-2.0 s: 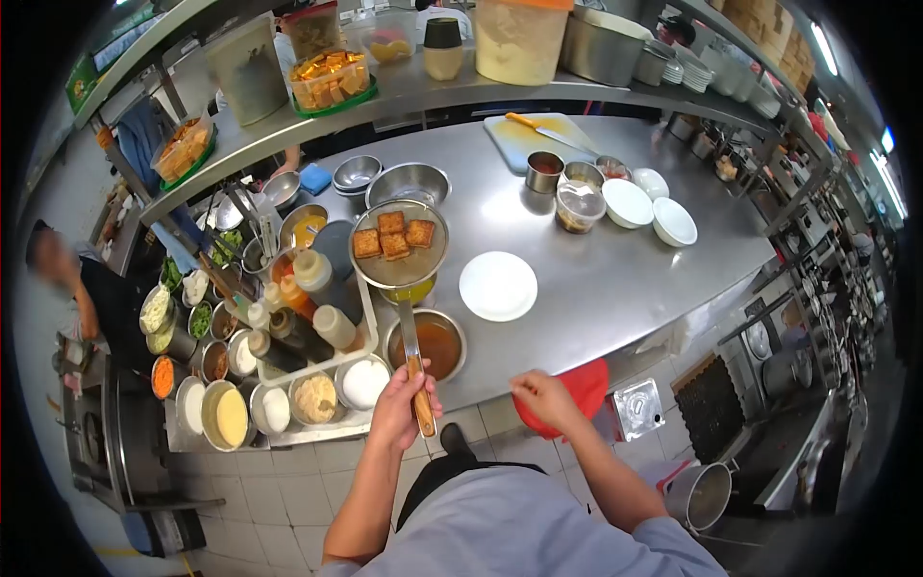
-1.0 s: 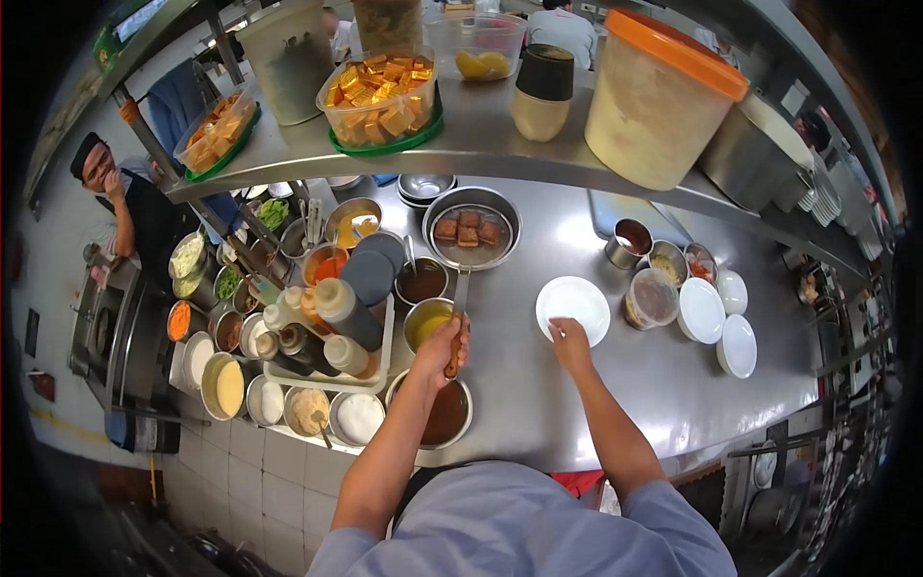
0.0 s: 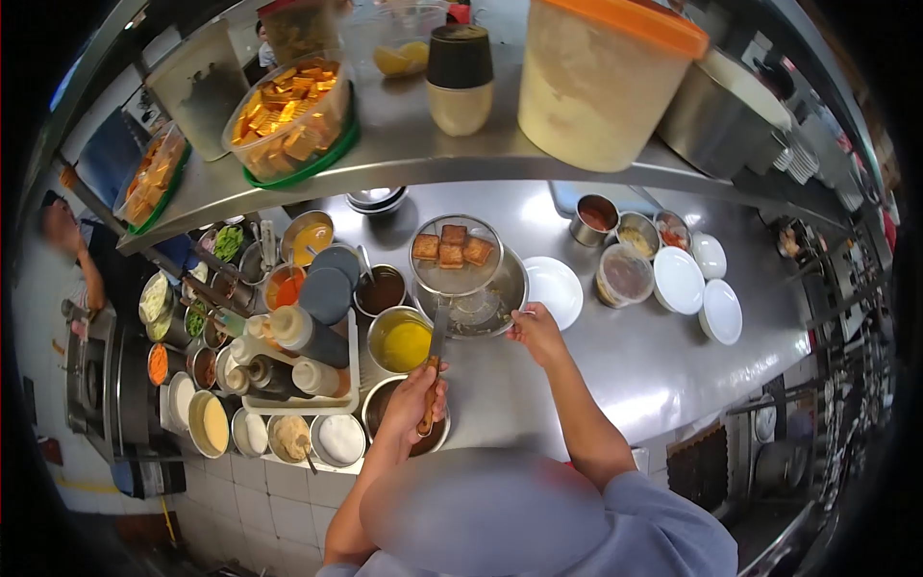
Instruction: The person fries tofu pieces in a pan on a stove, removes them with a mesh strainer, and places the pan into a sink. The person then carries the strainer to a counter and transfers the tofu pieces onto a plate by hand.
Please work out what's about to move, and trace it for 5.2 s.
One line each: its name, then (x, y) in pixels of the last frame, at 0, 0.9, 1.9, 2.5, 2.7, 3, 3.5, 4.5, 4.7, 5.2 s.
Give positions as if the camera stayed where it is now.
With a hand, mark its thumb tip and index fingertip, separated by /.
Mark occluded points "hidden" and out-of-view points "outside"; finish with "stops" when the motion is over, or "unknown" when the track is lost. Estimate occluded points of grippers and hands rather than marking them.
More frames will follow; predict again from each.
mesh strainer with wooden handle: (456, 258) (466, 292) (467, 293) (476, 292) stops
round white plate: (547, 294) (561, 319) stops
fried tofu square: (479, 252) (487, 284) (489, 286) (576, 290) (569, 301) (563, 300) hidden hidden (565, 302) (565, 302)
fried tofu square: (425, 248) (435, 278) (440, 282) (447, 280) (448, 279) (448, 278) (445, 277) (556, 285) (596, 308) (587, 311)
fried tofu square: (454, 235) (464, 266) (468, 268) (474, 268) stops
fried tofu square: (451, 255) (461, 288) (464, 291) (470, 290) stops
left hand: (431, 365)/(445, 365) (446, 402)/(458, 401) stops
right hand: (517, 309)/(519, 307) (536, 311)/(542, 286) (492, 295)/(494, 255) (569, 301)/(579, 266) (569, 312)/(571, 279) (565, 311)/(563, 278) (505, 266)/(501, 242) (553, 292)/(562, 258) (590, 311)/(599, 283) (586, 318)/(589, 293)

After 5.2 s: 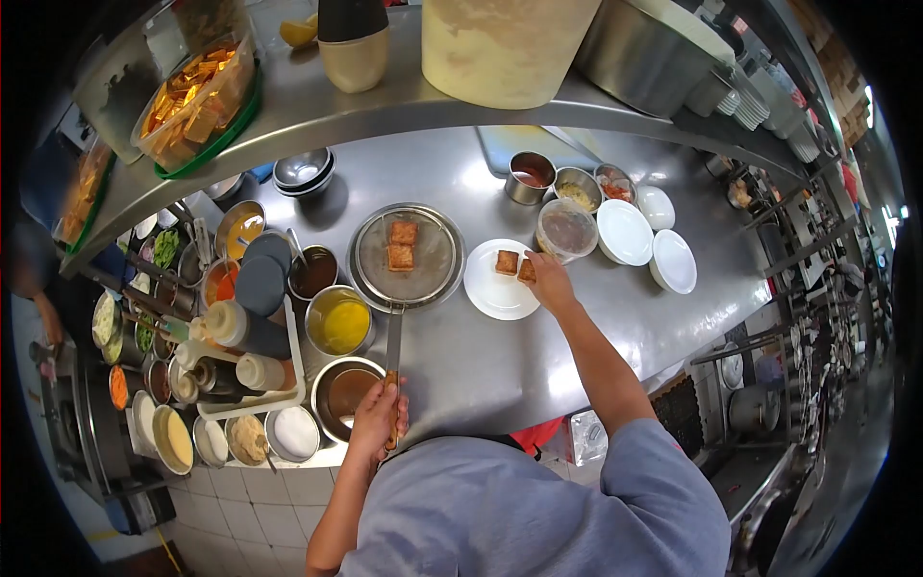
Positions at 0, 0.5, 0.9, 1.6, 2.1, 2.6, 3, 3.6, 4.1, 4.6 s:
fried tofu square: (402, 234) (403, 233) (403, 232) (401, 233) (400, 233) (401, 231) (400, 232) (399, 233) (402, 238) (414, 218)
right hand: (529, 278)/(529, 251) (520, 275)/(519, 256) (524, 274)/(521, 251) (497, 267)/(496, 246) (521, 276)/(521, 241) (520, 274)/(524, 248) (521, 276)/(523, 248) (433, 239)/(415, 219) (423, 240)/(395, 226) (430, 228)/(411, 202)

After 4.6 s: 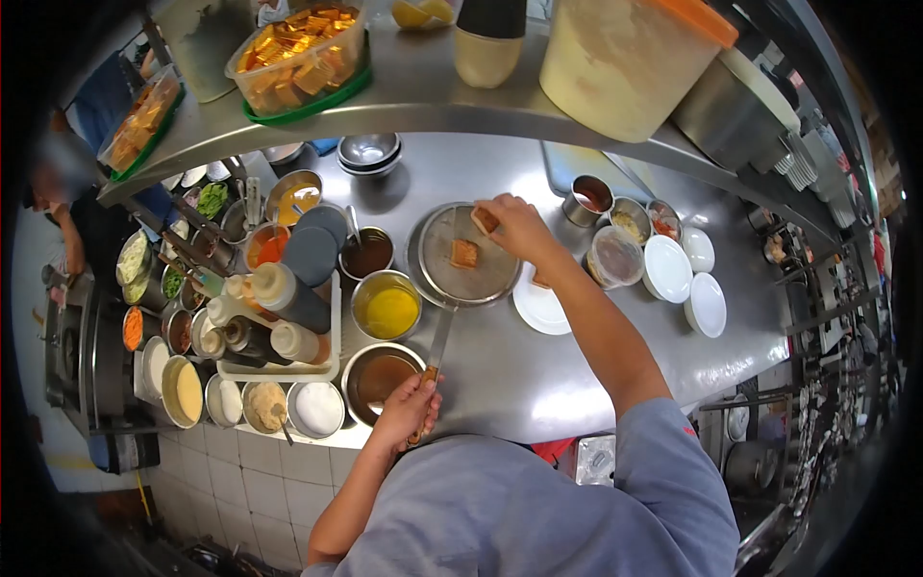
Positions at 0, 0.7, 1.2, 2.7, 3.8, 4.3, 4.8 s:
fried tofu square: (485, 219) (538, 302) (541, 301) hidden (540, 301) stops
fried tofu square: (463, 254) (470, 253) (471, 251) (473, 254) (568, 311) stops
right hand: (498, 232)/(485, 204) (535, 313)/(548, 288) (538, 310)/(554, 290) (478, 266)/(475, 230) (570, 318)/(570, 289) (565, 321)/(567, 285) (577, 314)/(581, 292)

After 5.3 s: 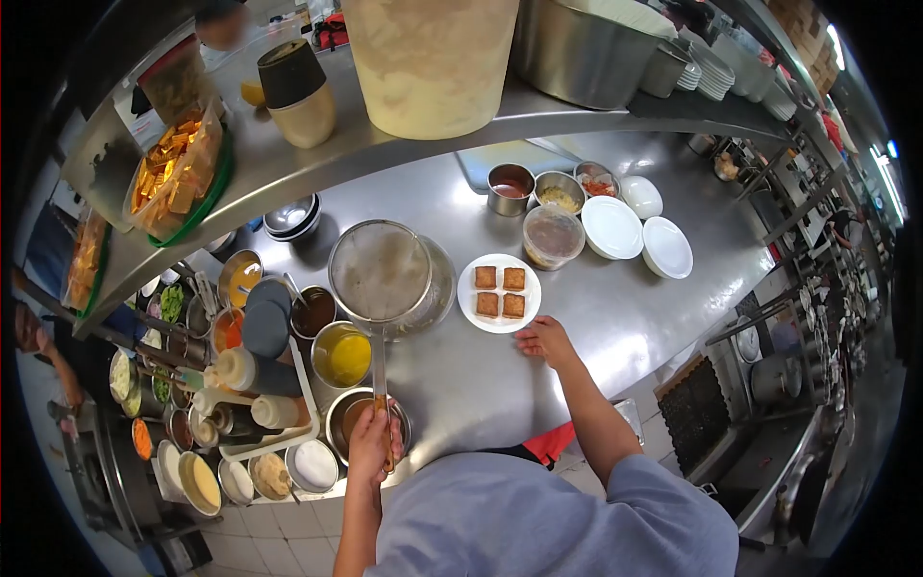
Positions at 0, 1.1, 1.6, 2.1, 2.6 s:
mesh strainer with wooden handle: (379, 271) (369, 277) (365, 277) (361, 279) (351, 282)
round white plate: (499, 293) (488, 282) stops
fried tofu square: (486, 277) (475, 266) stops
fried tofu square: (513, 278) (502, 268) stops
fried tofu square: (487, 304) (477, 292) (472, 290) (472, 290) hidden
fried tofu square: (513, 306) (502, 293) stops
right hand: (532, 318)/(530, 320) (526, 266)/(533, 270) (546, 288)/(545, 296) (506, 308)/(504, 310) (488, 303)/(487, 308)

